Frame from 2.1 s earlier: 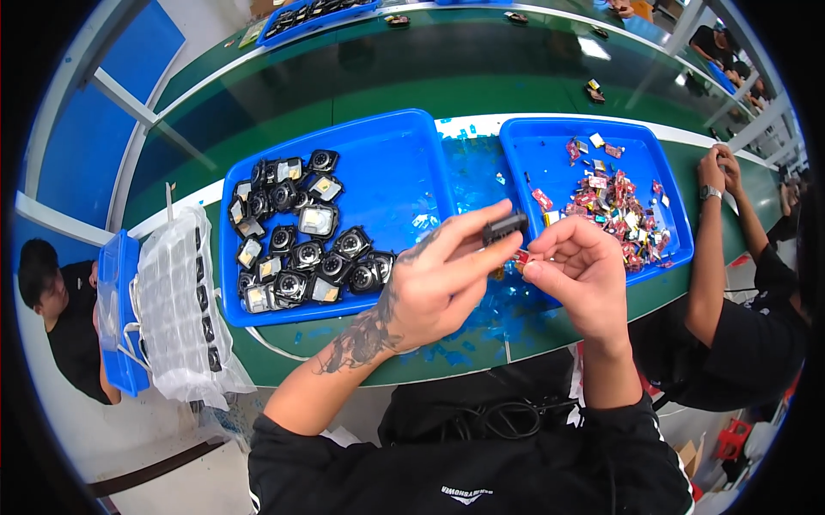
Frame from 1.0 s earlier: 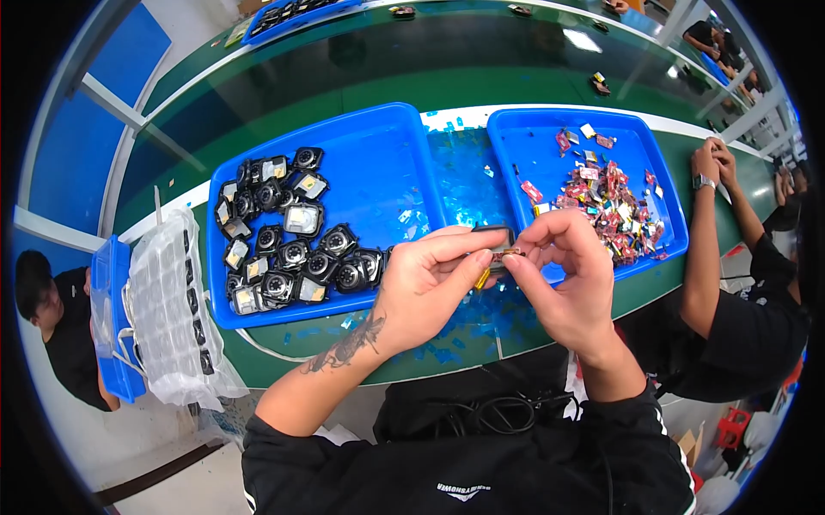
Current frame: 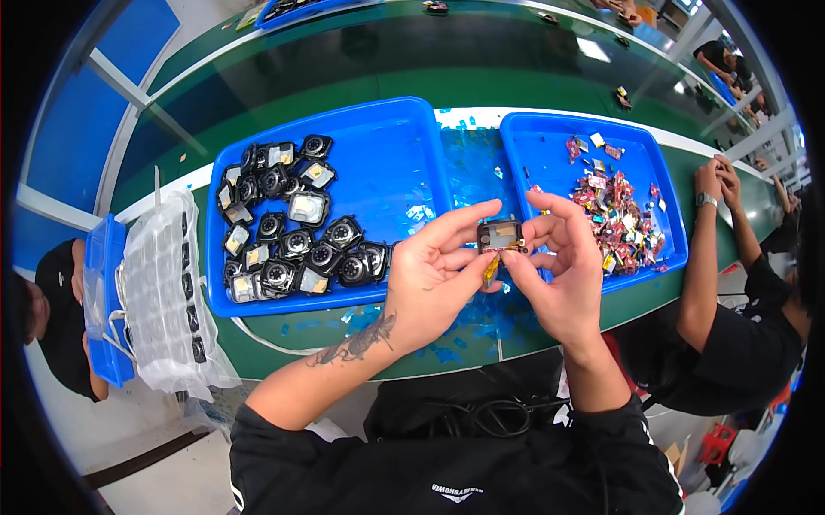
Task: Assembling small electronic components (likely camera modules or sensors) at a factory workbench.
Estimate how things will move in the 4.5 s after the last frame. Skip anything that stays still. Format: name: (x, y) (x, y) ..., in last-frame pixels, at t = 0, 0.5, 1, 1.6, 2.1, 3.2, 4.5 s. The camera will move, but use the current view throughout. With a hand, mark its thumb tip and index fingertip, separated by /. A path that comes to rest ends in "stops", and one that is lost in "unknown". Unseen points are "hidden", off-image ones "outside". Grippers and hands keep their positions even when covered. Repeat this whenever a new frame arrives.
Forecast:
black square housing: (499, 236) (481, 239) (462, 58) (523, 76) stops
red circuit board with battery: (503, 250) (481, 253) (455, 65) (517, 74) stops
black square housing: hidden hidden hidden hidden hidden (447, 215) (468, 215)
red circuit board with battery: hidden hidden hidden hidden hidden (498, 256) (481, 229)
left hand: (492, 258)/(495, 204) (492, 253)/(495, 210) outside (301, 181)/(321, 142) (383, 221)/(385, 203) (476, 246)/(484, 226) (456, 236)/(457, 186)
right hand: (506, 256)/(531, 197) (504, 252)/(522, 205) (477, 83)/(489, 60) (514, 90)/(526, 71) (569, 134)/(570, 125) (511, 212)/(517, 206) (495, 238)/(492, 218)

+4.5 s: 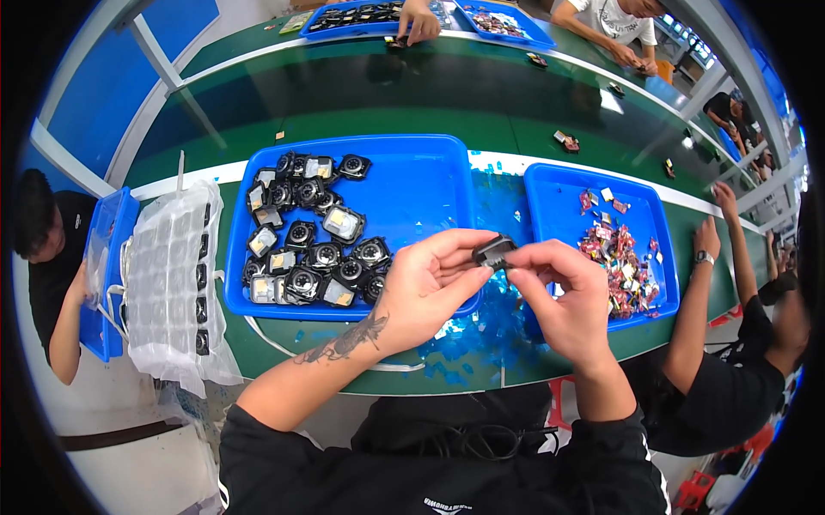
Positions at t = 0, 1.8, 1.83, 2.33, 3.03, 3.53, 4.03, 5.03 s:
black square housing: (494, 252) (504, 267) (503, 268) (501, 267) (505, 265) (507, 273) (481, 249) hidden
red circuit board with battery: (504, 265) (519, 297) (519, 298) (521, 284) (509, 279) (504, 280) (480, 262) hidden
left hand: (481, 270)/(486, 225) (483, 292)/(498, 278) (483, 293)/(498, 280) (494, 291)/(502, 278) (496, 291)/(505, 247) (497, 290)/(510, 247) (484, 272)/(459, 204) (512, 331)/(554, 317)
right hand: (515, 275)/(515, 257) (528, 298)/(526, 287) (529, 299)/(525, 291) (523, 289)/(524, 285) (514, 285)/(536, 287) (506, 287)/(531, 268) (502, 252)/(511, 210) (441, 138)/(440, 129)

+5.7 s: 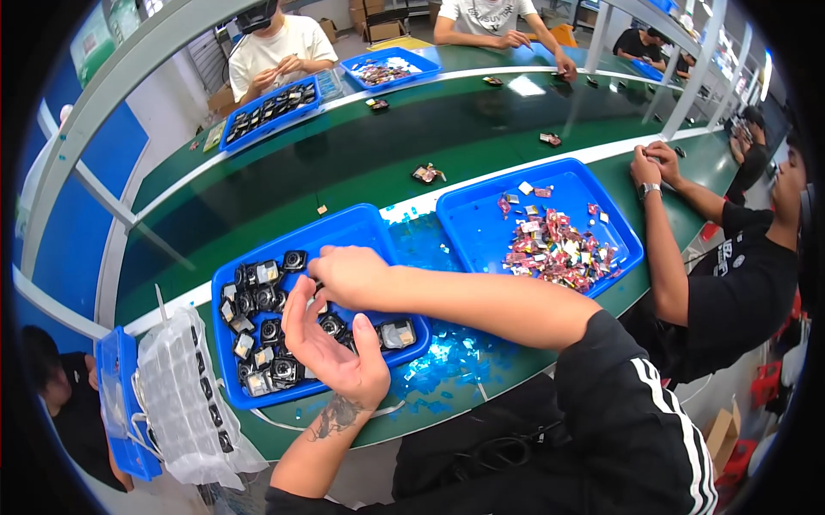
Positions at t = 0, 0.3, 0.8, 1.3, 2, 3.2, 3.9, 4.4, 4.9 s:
black square housing: (318, 285) (320, 265) (361, 303) (379, 299) (400, 307) (392, 300) (392, 315) (407, 297) (407, 294)
red circuit board with battery: hidden hidden hidden (452, 288) (444, 314) (440, 285) (402, 338) (425, 308) (417, 305)
left hand: (354, 319)/(294, 294) (316, 298)/(276, 275) (362, 286)/(374, 277) (421, 312)/(425, 286) (433, 325)/(429, 316) (410, 309)/(391, 268) (394, 305)/(389, 285) (404, 306)/(402, 286) (413, 312)/(412, 282)
right hand: (326, 292)/(324, 280) (339, 286)/(336, 272) (495, 199)/(515, 193) (471, 278)/(473, 272) (449, 304)/(451, 304) (447, 291)/(439, 277) (410, 346)/(407, 336) (432, 306)/(434, 294) (429, 303)/(428, 296)

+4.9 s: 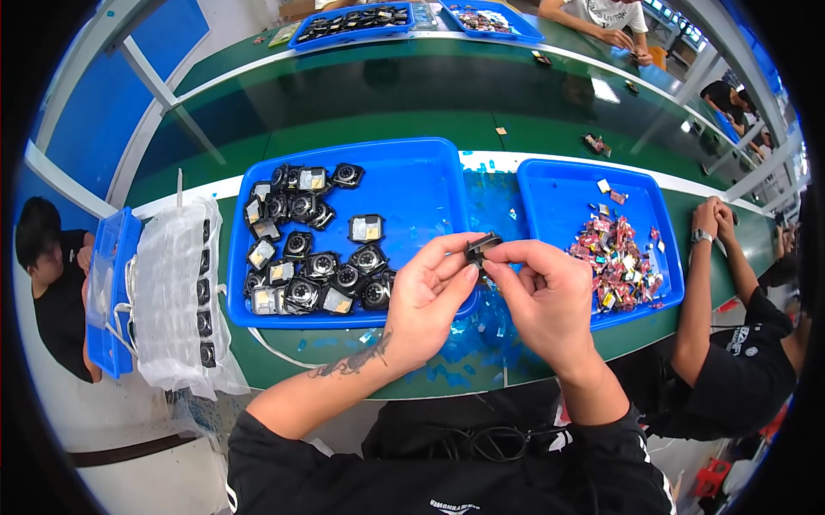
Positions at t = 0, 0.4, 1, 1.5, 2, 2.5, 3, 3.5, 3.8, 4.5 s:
black square housing: (483, 248) (489, 250) (496, 260) (493, 249) (500, 281) (496, 282) (489, 275) (497, 269) (500, 268) (506, 125)
red circuit board with battery: (482, 264) (485, 269) (496, 302) (497, 284) (509, 308) (514, 296) (509, 286) (507, 281) (506, 283) (505, 133)
left hand: (476, 270)/(481, 237) (480, 277)/(487, 242) (480, 282)/(489, 246) (476, 282)/(498, 259) (490, 311)/(504, 297) (495, 312)/(507, 299) (494, 295)/(503, 288) (494, 294)/(506, 257) (493, 292)/(508, 255) (488, 284)/(462, 212)
right hand: (496, 267)/(497, 258) (496, 270)/(498, 260) (496, 267)/(528, 268) (509, 295)/(514, 281) (521, 310)/(515, 292) (526, 291)/(520, 289) (522, 286)/(521, 283) (512, 285)/(528, 276) (507, 290)/(526, 278) (506, 138)/(513, 111)

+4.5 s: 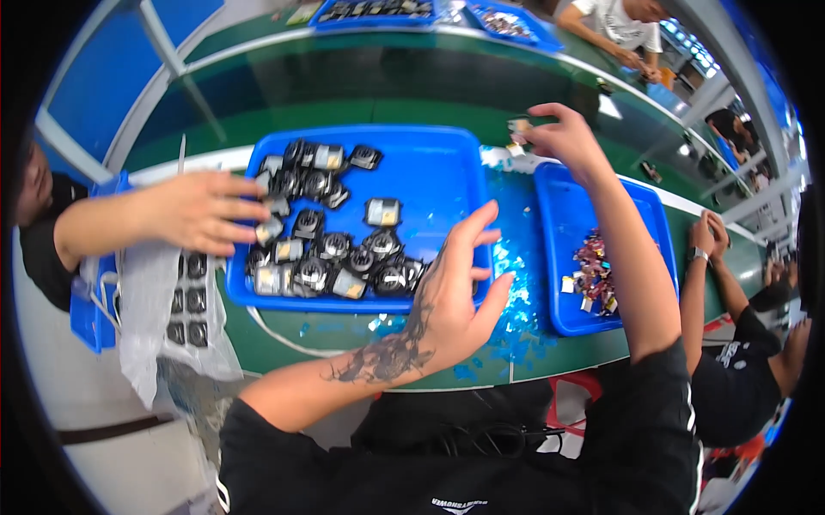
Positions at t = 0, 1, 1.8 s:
black square housing: (521, 130) (573, 137) (573, 137)
red circuit board with battery: (520, 138) (571, 137) (571, 137)
black square housing: (382, 211) hidden (467, 252)
left hand: (505, 281)/(488, 208) (467, 239)/(468, 223) (498, 275)/(507, 262)
right hand: (523, 142)/(531, 118) (476, 234)/(476, 217) (606, 242)/(606, 239)

